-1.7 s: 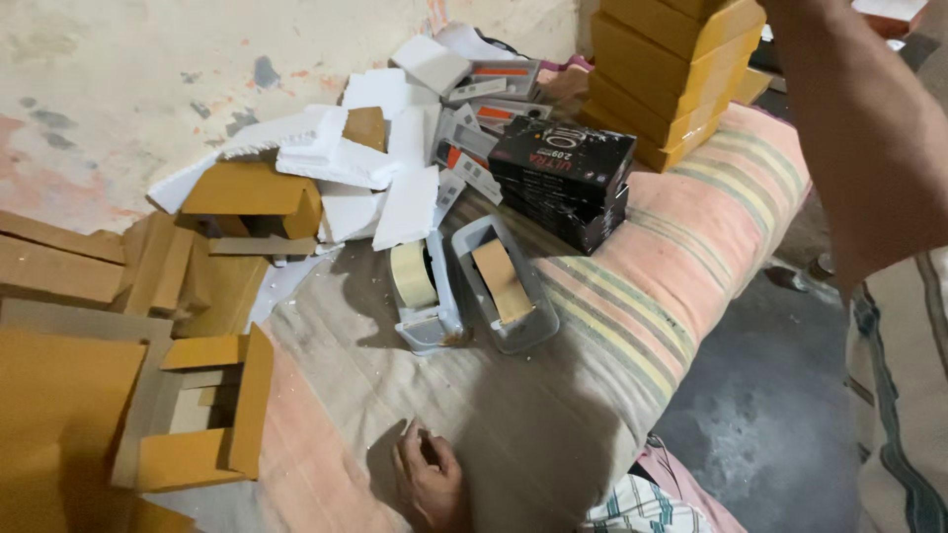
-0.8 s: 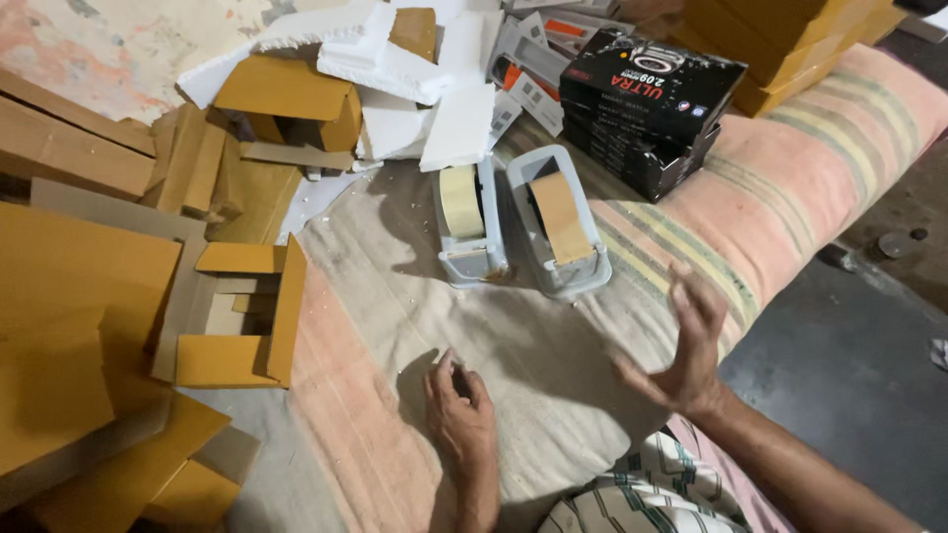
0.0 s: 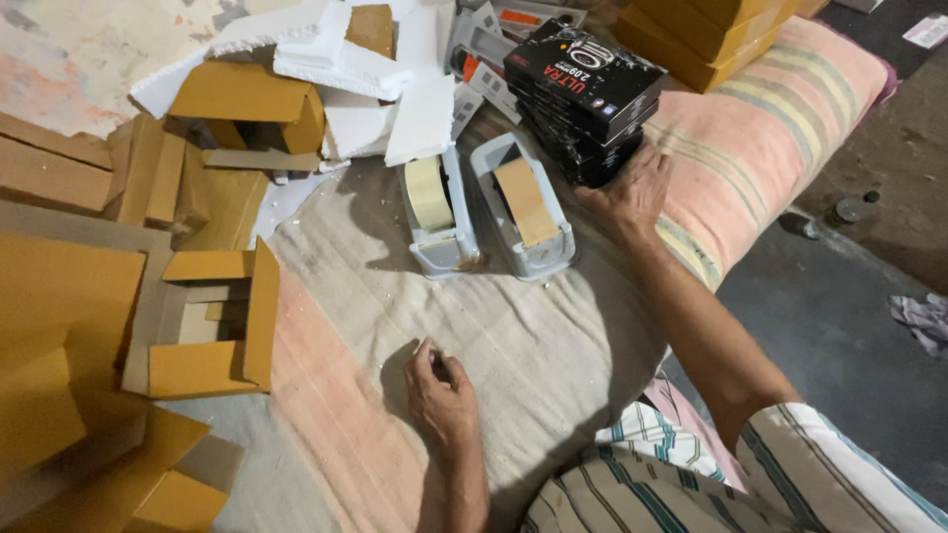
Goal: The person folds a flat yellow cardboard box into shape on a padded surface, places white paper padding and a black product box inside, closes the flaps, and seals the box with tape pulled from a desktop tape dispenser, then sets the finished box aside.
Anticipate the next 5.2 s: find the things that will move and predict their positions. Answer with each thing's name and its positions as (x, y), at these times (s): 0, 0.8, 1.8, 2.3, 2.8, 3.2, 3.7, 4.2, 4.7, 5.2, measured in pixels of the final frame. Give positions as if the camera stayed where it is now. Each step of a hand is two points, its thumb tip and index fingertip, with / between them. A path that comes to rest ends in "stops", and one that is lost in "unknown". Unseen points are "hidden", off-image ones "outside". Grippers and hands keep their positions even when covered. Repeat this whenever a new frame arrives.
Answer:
yellow cardboard box: (207, 321) (207, 321) (324, 369) (489, 404) (502, 416) (490, 395) (493, 403) (477, 371) (468, 376) (452, 381)
stack of black product boxes: (585, 126) (601, 143) stops
left hand: (446, 356)/(429, 339) (435, 363)/(425, 348) (357, 451)/(343, 442) (471, 519)/(460, 477) (488, 439)/(439, 418) (425, 441)/(395, 400) (438, 436)/(389, 390) (428, 388)/(404, 373) (395, 402)/(404, 377) (394, 420)/(388, 380)
right hand: (566, 180)/(647, 107) (532, 369)/(522, 322) (527, 337)/(512, 307) (538, 370)/(522, 292) (543, 421)/(519, 296) (535, 371)/(512, 303) (526, 382)/(503, 300) (537, 342)/(516, 284) (526, 348)/(479, 293) (507, 346)/(482, 280)

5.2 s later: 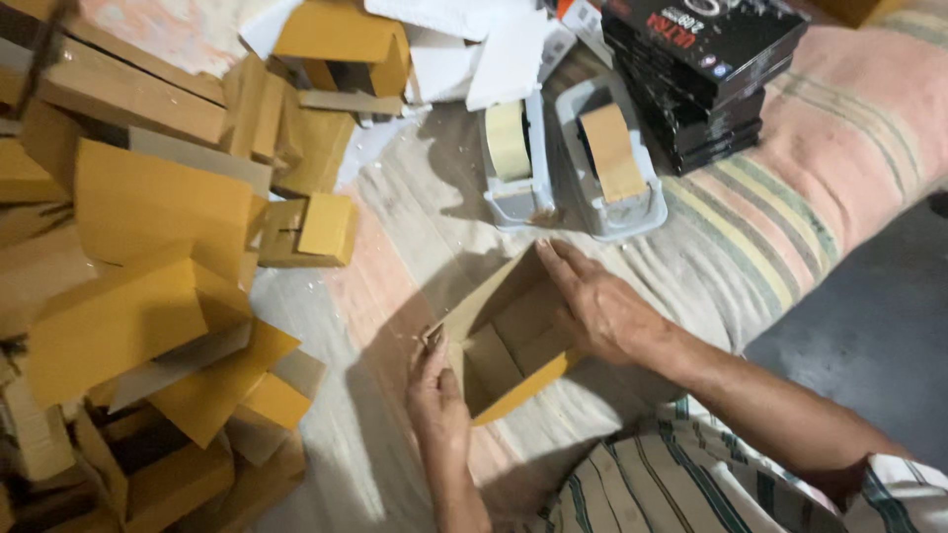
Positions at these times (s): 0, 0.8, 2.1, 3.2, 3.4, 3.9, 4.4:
yellow cardboard box: (507, 338) (508, 326) (519, 311) (486, 311) (495, 323) (500, 335) (495, 338)
white foam padding sheet: hidden outside outside (462, 138) (495, 193) (495, 298) (482, 291)
left hand: (447, 366)/(446, 328) (482, 383)/(436, 321) (454, 332)/(445, 315) (457, 395)/(423, 331) (463, 398)/(426, 334) (468, 409)/(428, 338) (461, 401)/(422, 336)
right hand: (567, 310)/(549, 240) (560, 305)/(543, 222) (417, 52)/(415, 44) (509, 100)/(479, 77) (538, 154)/(509, 135) (515, 262)/(498, 240) (505, 257)/(498, 237)

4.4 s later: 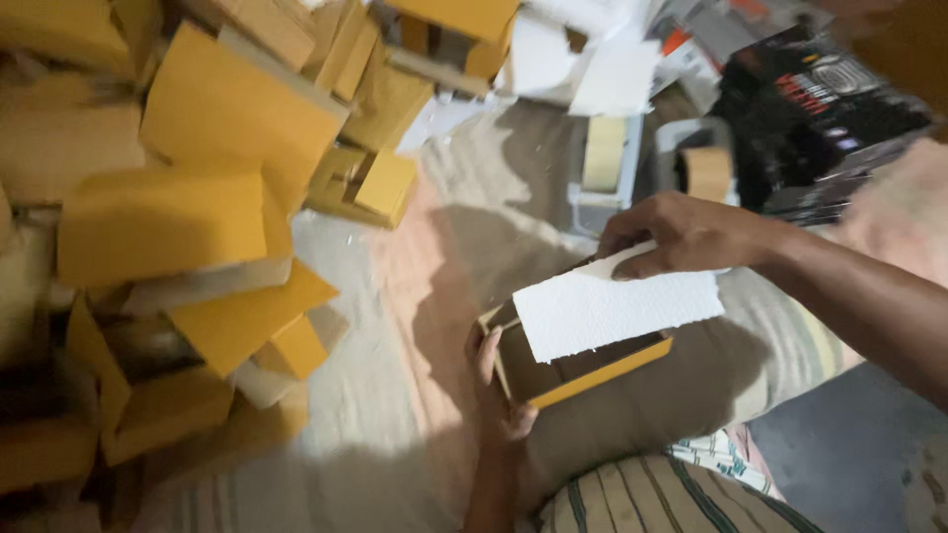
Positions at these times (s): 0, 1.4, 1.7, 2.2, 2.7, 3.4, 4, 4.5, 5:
yellow cardboard box: (575, 352) (582, 330) (582, 308) (599, 309) (585, 322) (584, 320) (574, 336) stops
white foam padding sheet: (616, 305) (598, 299) (611, 275) (644, 278) (597, 302) (596, 297) (590, 320) (607, 322) (590, 326)
left hand: (531, 408)/(491, 330) (597, 332)/(555, 282) (591, 317)/(550, 294) (597, 316)/(619, 277) (593, 333)/(608, 295) (588, 339)/(608, 321) (538, 371)/(560, 370) (567, 362)/(577, 359) (567, 365)/(588, 358)
right hand: (619, 276)/(605, 254) (573, 297)/(559, 264) (633, 272)/(605, 239) (660, 275)/(637, 243) (649, 284)/(622, 252) (648, 290)/(619, 252) (650, 321)/(632, 282) (641, 322)/(628, 277) (639, 321)/(626, 271)

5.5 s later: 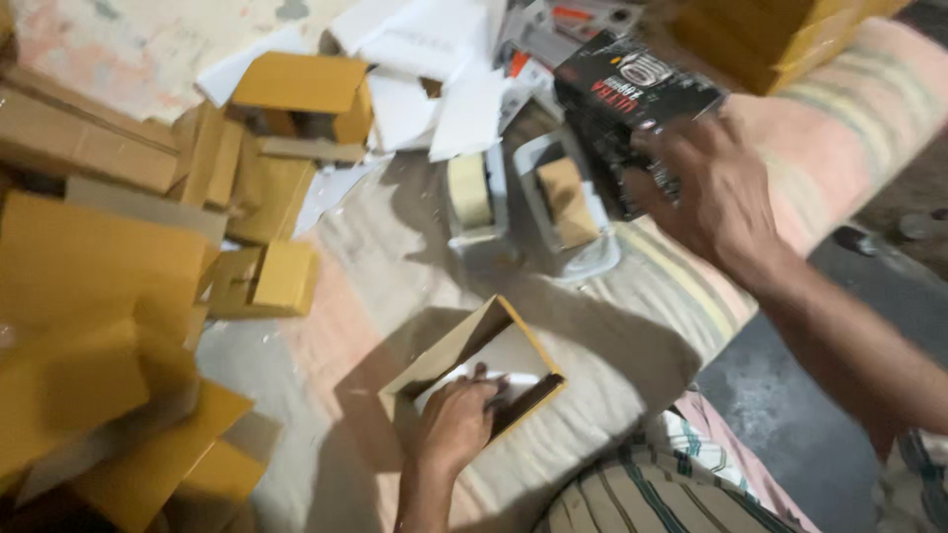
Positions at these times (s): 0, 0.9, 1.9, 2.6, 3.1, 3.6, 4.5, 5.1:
yellow cardboard box: (474, 378) (478, 377) (469, 397) (471, 350) (469, 350) (466, 350) (466, 346) (459, 357)
black ULTRA product box: (640, 83) (592, 225) (473, 387) (486, 352) (480, 351) (476, 352) (474, 353) (461, 359)
left hand: (487, 409)/(501, 385) (492, 412)/(490, 387) (495, 427)/(440, 349) (473, 373)/(463, 313) (496, 364)/(498, 330) (494, 353)/(498, 342) (456, 369)/(476, 339) (460, 383)/(455, 385)
right hand: (630, 183)/(639, 143) (640, 274)/(585, 193) (492, 407)/(450, 345) (545, 330)/(530, 287) (540, 333)/(530, 293) (540, 335)/(526, 291) (534, 330)/(528, 296) (520, 421)/(484, 359)

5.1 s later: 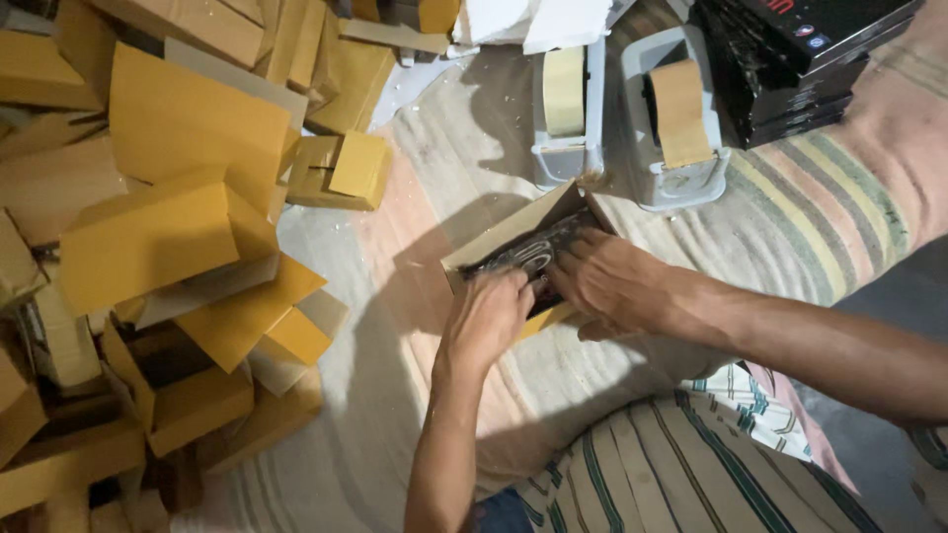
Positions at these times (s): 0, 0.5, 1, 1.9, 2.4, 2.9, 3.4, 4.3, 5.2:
left hand: (528, 289)/(521, 291) (552, 310)/(519, 281) (533, 335)/(497, 314) (525, 338)/(461, 309) (511, 326)/(467, 298) (503, 312)/(492, 293) (505, 297)/(442, 272) (515, 309)/(469, 272) (507, 261)/(484, 242)
right hand: (584, 333)/(556, 267) (575, 326)/(560, 272) (601, 301)/(603, 228) (609, 323)/(600, 287) (605, 301)/(583, 278) (598, 281)/(579, 254) (606, 266)/(597, 188) (546, 319)/(516, 247) (544, 245)/(546, 200)

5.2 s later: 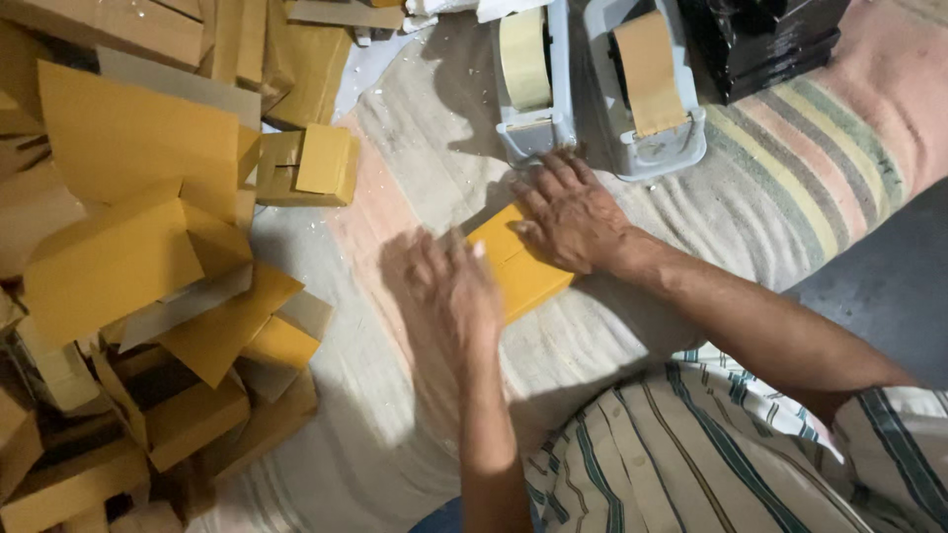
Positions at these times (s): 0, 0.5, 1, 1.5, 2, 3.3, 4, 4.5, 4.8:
yellow cardboard box: (521, 252) (518, 259) (512, 258) (527, 251) (517, 259) (550, 278) (550, 278) (538, 290) (543, 290)
left hand: (477, 249)/(454, 230) (445, 238)/(443, 242) (520, 208)/(511, 203) (483, 217)/(481, 223) (489, 261)/(427, 252) (540, 376)/(496, 336) (462, 400)/(396, 366) (472, 367)/(445, 344) (525, 355)/(478, 345)
right hand: (513, 229)/(512, 181) (532, 215)/(539, 188) (529, 216)/(537, 193) (490, 228)/(505, 216) (522, 217)/(546, 174) (430, 375)/(400, 301) (472, 317)/(465, 254) (506, 274)/(512, 229) (548, 260)/(566, 227)

